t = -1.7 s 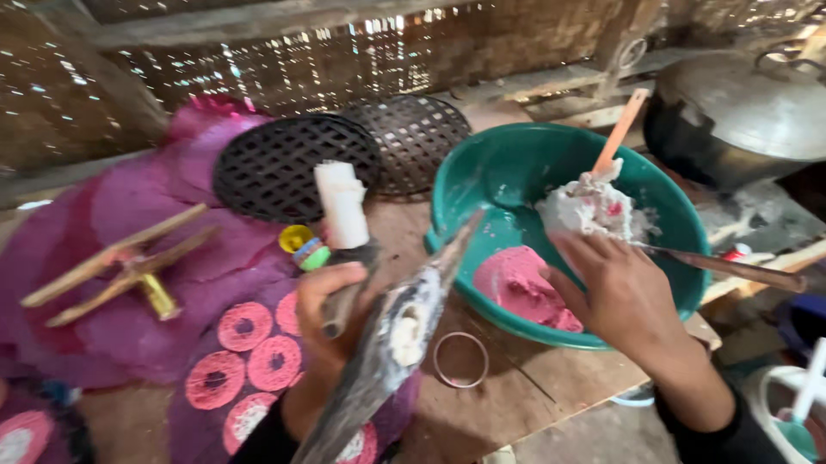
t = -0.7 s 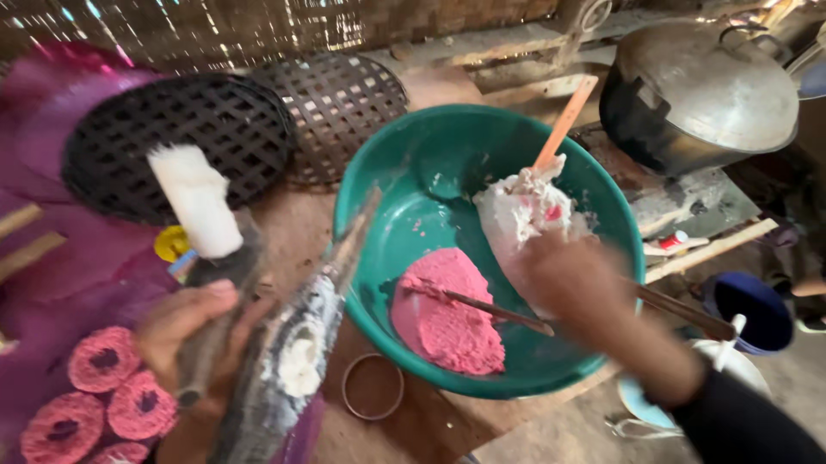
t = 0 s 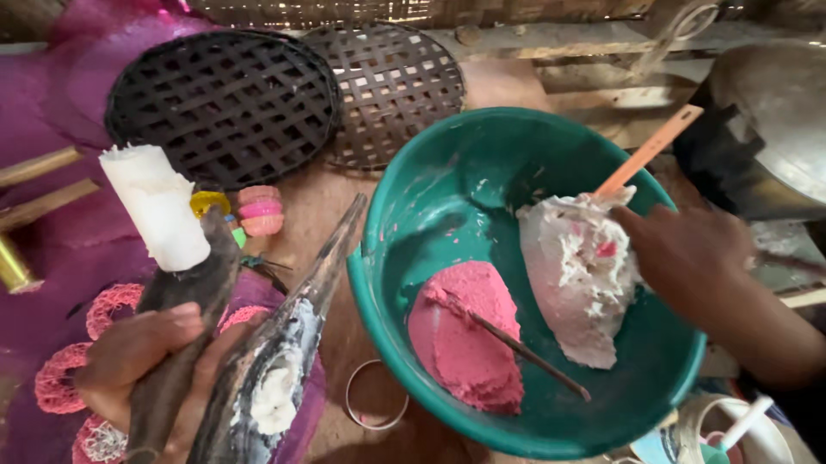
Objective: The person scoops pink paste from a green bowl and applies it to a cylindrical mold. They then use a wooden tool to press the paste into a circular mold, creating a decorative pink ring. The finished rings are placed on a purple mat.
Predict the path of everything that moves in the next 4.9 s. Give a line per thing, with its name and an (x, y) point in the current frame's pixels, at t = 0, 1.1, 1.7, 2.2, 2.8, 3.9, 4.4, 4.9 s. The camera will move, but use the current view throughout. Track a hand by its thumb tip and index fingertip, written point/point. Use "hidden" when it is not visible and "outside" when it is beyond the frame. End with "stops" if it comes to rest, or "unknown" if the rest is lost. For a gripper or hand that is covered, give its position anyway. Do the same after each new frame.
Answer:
dark wooden press mold with red nozzle: (274, 374) (297, 412) outside (248, 418) (263, 431) (279, 354) outside outside
wooden plunger with white cylinder: (187, 271) (230, 296) (215, 331) (152, 309) (168, 309) (229, 272) (227, 405) outside
wooden-handled knife for white dough: hidden (584, 337) outside outside outside (452, 444) (714, 381) (621, 412)
left hand: (246, 317)/(169, 333) (286, 343)/(219, 347) (292, 400)/(271, 393) (250, 383)/(241, 347) (254, 368)/(241, 353) (250, 333)/(239, 329) (157, 458)/(148, 436) outside
right hand: (661, 253)/(626, 219) (631, 339)/(612, 329) (537, 446)/(528, 439) outside/(383, 462) outside (494, 435)/(492, 409) (634, 316)/(635, 321) (379, 448)/(343, 428)

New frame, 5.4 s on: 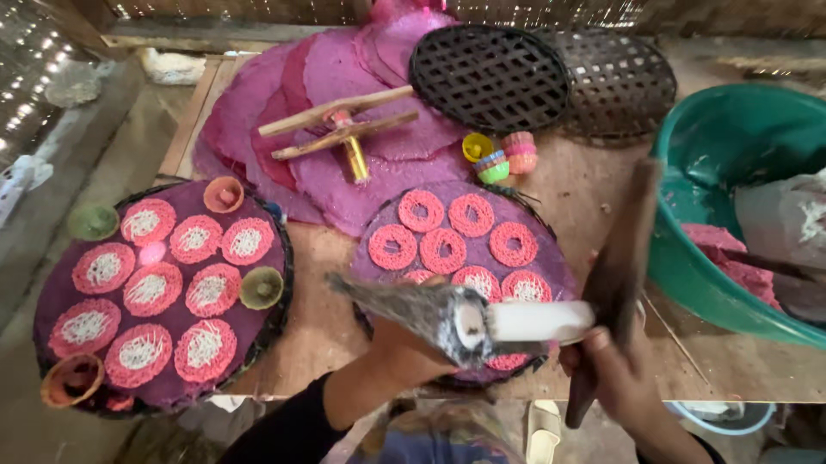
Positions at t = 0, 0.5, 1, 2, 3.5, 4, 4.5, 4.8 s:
dark wooden press mold with red nozzle: (445, 322) (443, 345) (446, 221) (395, 211) (418, 168) (426, 151) (468, 169) (470, 175)
wooden plunger with white cylinder: (609, 303) (490, 323) (495, 189) (410, 186) (431, 147) (449, 129) (491, 156) (489, 161)
left hand: (479, 322)/(469, 291) (460, 369)/(455, 350) (276, 141)/(348, 98) (297, 141)/(313, 145) (338, 91)/(353, 106) (342, 65)/(366, 75) (412, 88)/(423, 106) (410, 83)/(423, 105)
right hand: (596, 327)/(582, 295) (478, 371)/(503, 289) (544, 216)/(518, 242) (461, 196)/(475, 235) (478, 159)/(483, 185) (511, 155)/(509, 174) (537, 171)/(543, 216) (541, 183)/(554, 220)

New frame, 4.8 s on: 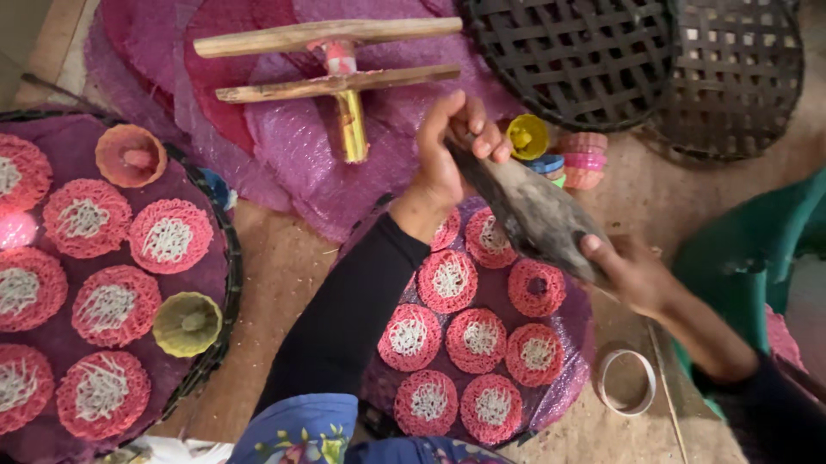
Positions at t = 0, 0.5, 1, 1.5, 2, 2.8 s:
dark wooden press mold with red nozzle: (510, 226) (656, 234) (624, 203) (665, 380) (605, 439) (580, 451)
wooden plunger with white cylinder: (542, 213) (711, 229) (671, 200) (735, 390) (662, 440) (589, 421)
round tray with purple mat and pink rings: (471, 320) (471, 320) (471, 320) (462, 362) outside outside
left hand: (457, 85)/(471, 126) (494, 320)/(476, 264) outside/(349, 423) (348, 346)/(337, 327) (643, 442)/(670, 372) (494, 359)/(497, 381)
right hand: (594, 239)/(590, 275) (670, 307)/(648, 277) (653, 264)/(611, 253) (687, 462)/(641, 406) outside (631, 425)/(623, 425)

